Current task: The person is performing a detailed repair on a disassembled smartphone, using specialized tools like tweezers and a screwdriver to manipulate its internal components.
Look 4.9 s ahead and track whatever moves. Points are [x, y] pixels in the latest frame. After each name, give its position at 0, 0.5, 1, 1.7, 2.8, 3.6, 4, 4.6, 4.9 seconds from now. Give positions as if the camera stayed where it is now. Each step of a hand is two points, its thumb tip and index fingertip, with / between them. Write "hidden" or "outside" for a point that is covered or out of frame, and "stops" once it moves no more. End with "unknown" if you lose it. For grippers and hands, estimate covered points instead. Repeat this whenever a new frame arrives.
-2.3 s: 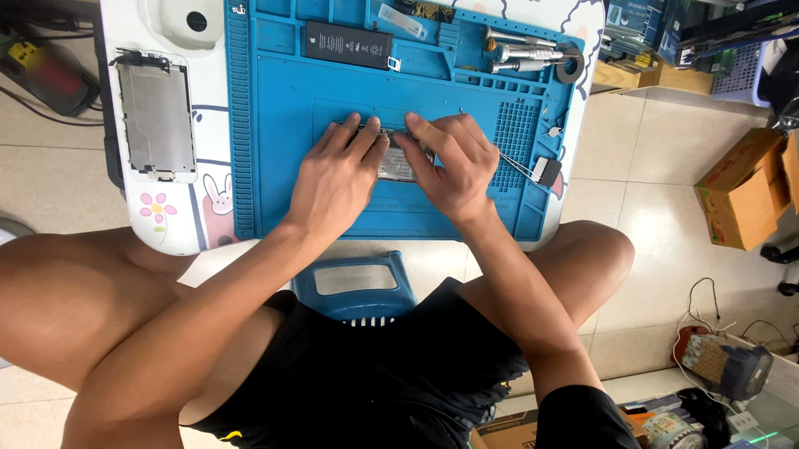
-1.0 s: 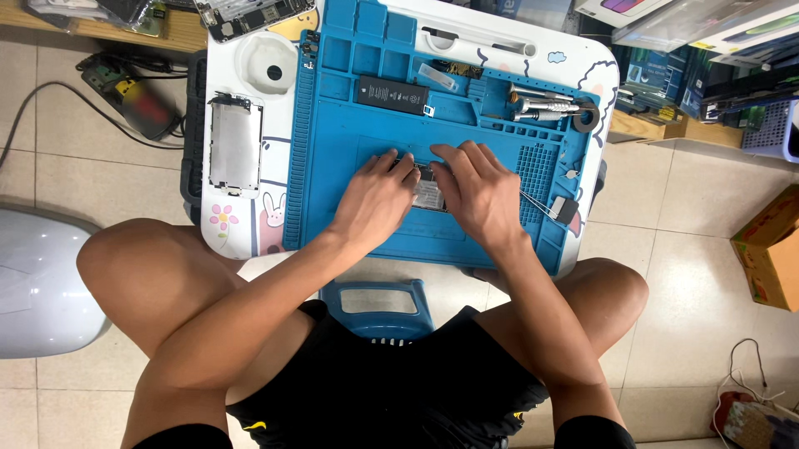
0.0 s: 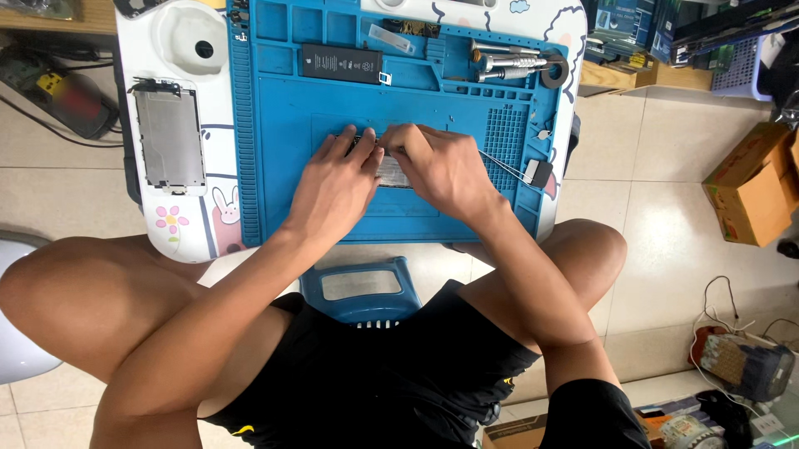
opened smartphone body: [390, 165] [390, 166] [381, 165] [379, 164] [419, 152] [409, 200] [400, 201] [386, 192] [389, 190]
teal precision screwdriver: hidden [410, 145] [407, 142] [402, 137] [513, 137] [632, 201] [538, 213] [512, 212] [511, 210]
left hand: [374, 180]/[378, 153] [373, 180]/[378, 155] [362, 188]/[371, 157] [363, 188]/[371, 158] [408, 183]/[412, 103] [426, 209]/[435, 175] [425, 209]/[436, 167] [414, 194]/[425, 164] [414, 195]/[424, 164]
right hand: [394, 146]/[397, 148] [383, 144]/[410, 137] [403, 144]/[403, 136] [378, 139]/[402, 136] [475, 141]/[458, 149] [657, 212]/[672, 195] [543, 230]/[482, 179] [502, 222]/[540, 197] [499, 221]/[541, 205]

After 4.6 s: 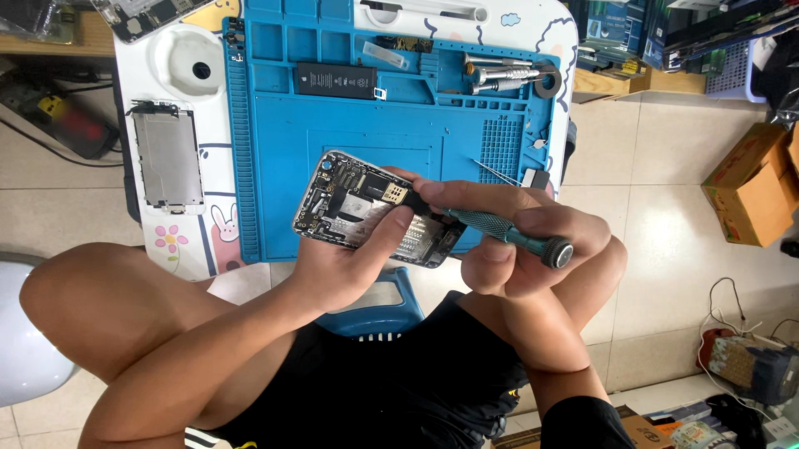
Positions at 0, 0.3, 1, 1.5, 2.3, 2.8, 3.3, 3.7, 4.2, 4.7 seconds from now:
opened smartphone body: [378, 211] [381, 209] [368, 207] [368, 203] [367, 196] [376, 202] [372, 199] [363, 189] [367, 188] [370, 165]
teal precision screwdriver: [502, 229] [501, 228] [482, 236] [457, 238] [457, 214] [462, 235] [456, 213] [453, 220] [470, 209] [436, 171]
left hand: [406, 212]/[416, 182] [406, 212]/[416, 181] [402, 210]/[407, 184] [401, 207]/[406, 183] [397, 202]/[398, 173] [408, 207]/[413, 180] [405, 202]/[408, 177] [394, 196]/[397, 165] [398, 191]/[400, 171] [384, 163]/[378, 163]
right hand: [492, 240]/[530, 214] [489, 239]/[531, 222] [475, 252]/[522, 244] [430, 257]/[477, 266] [430, 225]/[470, 226] [419, 227]/[468, 232] [435, 221]/[463, 222] [434, 211]/[470, 236] [425, 206]/[480, 213] [432, 168]/[436, 163]

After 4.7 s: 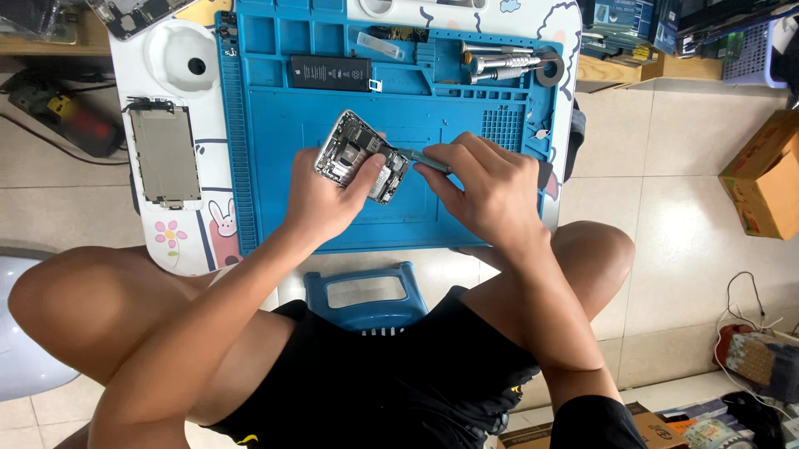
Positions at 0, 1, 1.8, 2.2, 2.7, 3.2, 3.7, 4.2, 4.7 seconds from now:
opened smartphone body: [361, 157] [349, 174] [353, 182] [358, 186] [350, 186] [355, 190] [357, 189] [367, 191] [371, 194]
teal precision screwdriver: [428, 162] [423, 184] [423, 208] [432, 207] [421, 207] [424, 207] [427, 206] [428, 199] [432, 199]
left hand: [375, 155]/[369, 156] [364, 152]/[370, 153] [375, 163]/[379, 145] [379, 170]/[381, 155] [363, 169]/[370, 150] [368, 173]/[377, 158] [372, 171]/[379, 159] [381, 169]/[391, 156] [383, 172]/[398, 156]
right hand: [424, 159]/[427, 154] [407, 179]/[420, 178] [415, 207]/[424, 198] [425, 209]/[436, 199] [412, 202]/[420, 193] [423, 218]/[431, 209] [417, 203]/[427, 195] [412, 191]/[421, 185] [412, 192]/[423, 178]

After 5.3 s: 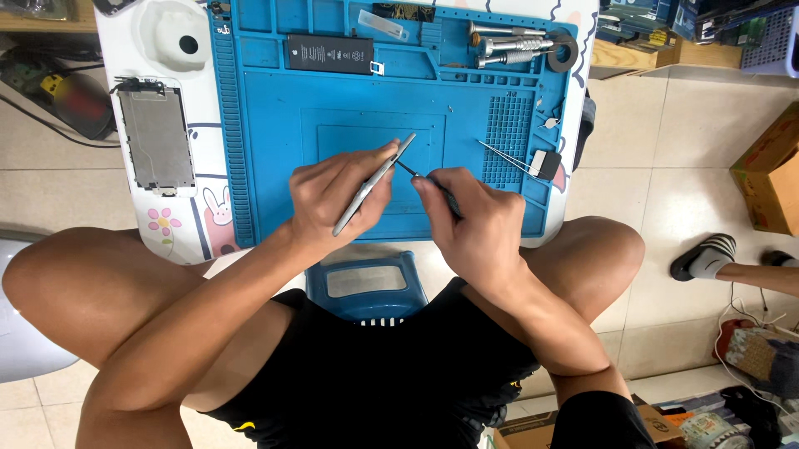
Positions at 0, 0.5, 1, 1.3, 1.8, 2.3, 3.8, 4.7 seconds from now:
opened smartphone body: [373, 183] [374, 172] [370, 174] [369, 174] [370, 160] [366, 172] [358, 176] [342, 122]
teal precision screwdriver: [437, 191] [438, 177] [423, 171] [432, 176] [458, 172] [476, 165] [453, 179] [439, 151]
left hand: [386, 165]/[398, 153] [389, 152]/[397, 142] [387, 156]/[393, 150] [389, 156]/[393, 145] [392, 148]/[398, 136] [391, 183]/[400, 149] [392, 189]/[388, 153] [381, 155]/[361, 119]
right hand: [425, 180]/[430, 187] [426, 170]/[426, 157] [424, 161]/[425, 180] [414, 169]/[426, 164] [424, 169]/[444, 147] [437, 170]/[440, 163] [426, 184]/[431, 191] [435, 159]/[437, 145]

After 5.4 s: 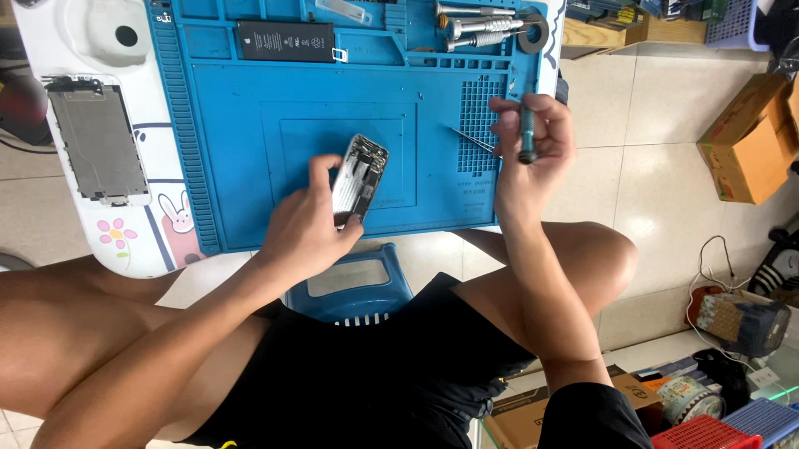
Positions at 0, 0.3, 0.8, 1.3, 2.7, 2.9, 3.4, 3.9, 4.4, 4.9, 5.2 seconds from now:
teal precision screwdriver: [526, 131] [513, 112] [447, 118] [374, 144] [423, 131] [424, 130] [432, 133] [431, 136] stops
left hand: [351, 220]/[340, 167] [354, 209]/[347, 151] [355, 204]/[339, 150] [355, 203]/[339, 157] [368, 182]/[365, 151] [360, 175]/[363, 153] [358, 170]/[362, 164] [355, 169]/[358, 165] stops
right hand: [508, 110]/[522, 100] [516, 109]/[491, 94] [432, 119]/[441, 108] [358, 141]/[358, 134] [432, 135]/[428, 120] [435, 134]/[430, 118] [441, 138]/[437, 122] [439, 141]/[438, 126] [438, 148]/[440, 130] stops

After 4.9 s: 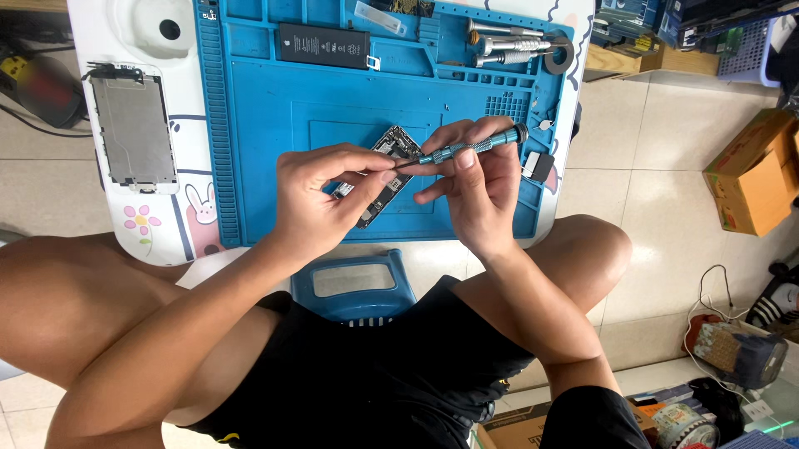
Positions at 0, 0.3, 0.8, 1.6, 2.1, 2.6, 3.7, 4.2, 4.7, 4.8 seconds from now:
opened smartphone body: [376, 176] [376, 176] [376, 176] [376, 176] [376, 176] [376, 176] [377, 131] [350, 137] [353, 142] [354, 143]
teal precision screwdriver: [463, 147] [464, 147] [482, 150] [499, 127] [507, 154] [514, 150] [546, 116] [495, 159] [473, 166] [472, 165]
left hand: [385, 168]/[393, 167] [386, 164]/[394, 162] [398, 165]/[409, 164] [416, 137]/[426, 135] [415, 164]/[423, 159] [419, 171]/[419, 133] [403, 159]/[383, 114] [392, 160]/[377, 118] [393, 167]/[377, 122] [394, 168]/[379, 120]
right hand: [469, 152]/[471, 139] [469, 155]/[474, 139] [481, 155]/[485, 140] [501, 133]/[506, 119] [509, 159]/[513, 144] [517, 154]/[522, 140] [553, 120]/[553, 104] [491, 165]/[495, 151] [457, 168]/[469, 157] [455, 169]/[467, 157]

